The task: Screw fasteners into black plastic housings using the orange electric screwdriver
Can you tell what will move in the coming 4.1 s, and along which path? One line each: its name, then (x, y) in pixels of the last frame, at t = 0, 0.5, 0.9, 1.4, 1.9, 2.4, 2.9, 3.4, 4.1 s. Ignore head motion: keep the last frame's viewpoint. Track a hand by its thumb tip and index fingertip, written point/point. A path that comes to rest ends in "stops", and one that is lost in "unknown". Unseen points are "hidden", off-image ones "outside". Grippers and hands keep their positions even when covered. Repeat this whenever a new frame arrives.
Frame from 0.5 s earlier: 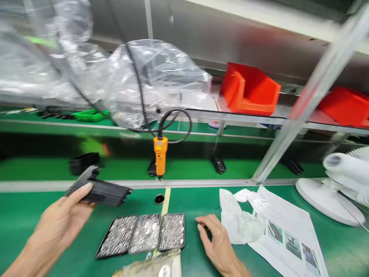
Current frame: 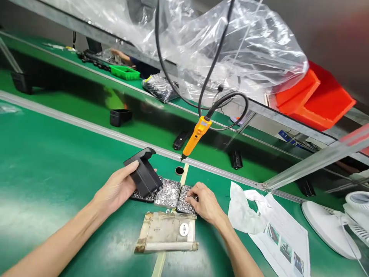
black plastic housing: (144, 172) (146, 173) (144, 172) (146, 176) (148, 186) (189, 212) (189, 224) (184, 230) (184, 232)
left hand: (141, 162)/(146, 160) (142, 162)/(149, 160) (141, 161)/(149, 159) (142, 162)/(152, 164) (149, 162)/(159, 171) (203, 214)/(201, 192) (169, 237)/(181, 209) (167, 245)/(178, 211) (168, 246)/(177, 213)
right hand: (189, 197)/(188, 198) (197, 221)/(193, 220) (194, 233)/(183, 226) (193, 228)/(186, 227) (199, 219)/(194, 217) (204, 212)/(205, 187) (203, 238)/(207, 209) (201, 245)/(200, 218) (206, 243)/(200, 216)

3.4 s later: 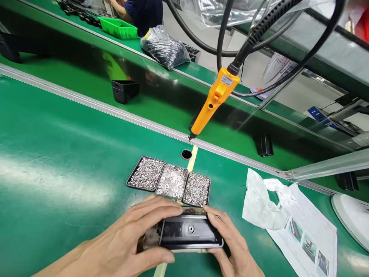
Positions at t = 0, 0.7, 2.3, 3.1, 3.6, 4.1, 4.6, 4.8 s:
right hand: (212, 247)/(210, 217) (218, 253)/(211, 218) unknown

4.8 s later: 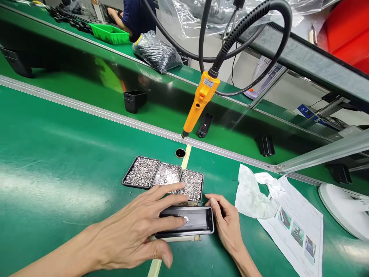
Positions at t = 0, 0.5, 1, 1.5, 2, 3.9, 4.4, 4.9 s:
orange electric screwdriver: (201, 103) (201, 103) (199, 102) (218, 119) (208, 135) (191, 119) (195, 116) (205, 112)
left hand: (169, 256)/(186, 222) (149, 172)/(151, 173) (145, 170)/(144, 177) (152, 171)/(155, 173) (167, 190)/(167, 185) unknown
right hand: (212, 199)/(205, 198) (214, 190)/(209, 190) (190, 113)/(206, 101) (206, 125)/(208, 112) (207, 134)/(194, 144) (179, 117)/(186, 123) (182, 115)/(189, 122) (193, 108)/(198, 117)

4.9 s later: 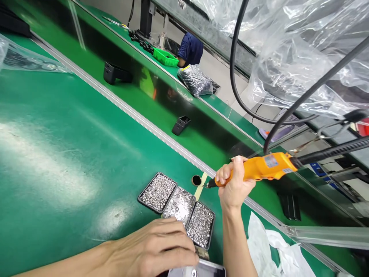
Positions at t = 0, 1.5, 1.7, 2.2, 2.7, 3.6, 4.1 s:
black plastic housing: (196, 270) (187, 276) outside (183, 245) (177, 219) (183, 208) (182, 211)
orange electric screwdriver: (257, 169) hidden hidden (258, 157) stops
white wiping cloth: (261, 246) (261, 246) (261, 246) (261, 246) (246, 245) (198, 201) (196, 201)
left hand: outside/(201, 268) outside/(196, 264) outside/(194, 262) unknown
right hand: (238, 156)/(237, 162) outside outside (241, 221)/(251, 204) (267, 256)/(261, 257) (188, 223)/(179, 217) (187, 220)/(180, 218)

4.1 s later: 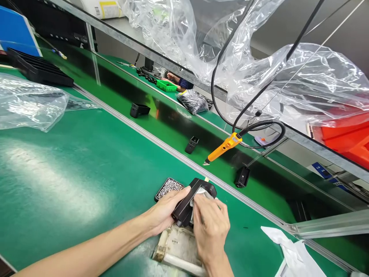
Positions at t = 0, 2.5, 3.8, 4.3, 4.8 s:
black plastic housing: (190, 201) hidden (196, 146) stops
black plastic housing: (192, 144) (205, 145) (179, 182) stops
white wiping cloth: (201, 196) (257, 245) stops
left hand: (192, 188)/(196, 199) (202, 143)/(207, 144) (184, 189)/(179, 174) stops
right hand: (195, 207)/(190, 203) (229, 231)/(225, 224) (209, 217)/(208, 219) (212, 216)/(211, 219) (207, 262)/(201, 254)

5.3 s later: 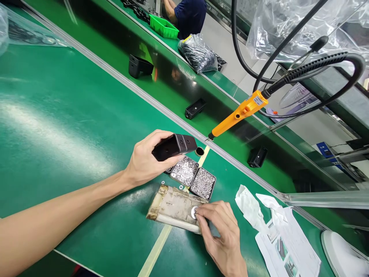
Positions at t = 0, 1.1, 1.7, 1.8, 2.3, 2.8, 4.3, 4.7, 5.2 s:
black plastic housing: (175, 146) (201, 212) (196, 215) (196, 214) (196, 215) (196, 220) stops
left hand: (181, 154)/(176, 138) (189, 221)/(211, 198) (184, 219)/(208, 201) (185, 220)/(206, 201) (177, 239)/(206, 203) (184, 226)/(202, 200) (191, 212)/(194, 222) (183, 242)/(194, 220) (190, 191)/(194, 185)
right hand: (201, 216)/(198, 215) (218, 229)/(228, 207) (217, 238)/(215, 210) (219, 236)/(215, 209) (208, 238)/(215, 209) (208, 242)/(212, 214) (225, 236)/(217, 209) (227, 229)/(218, 207) (229, 221)/(219, 204)

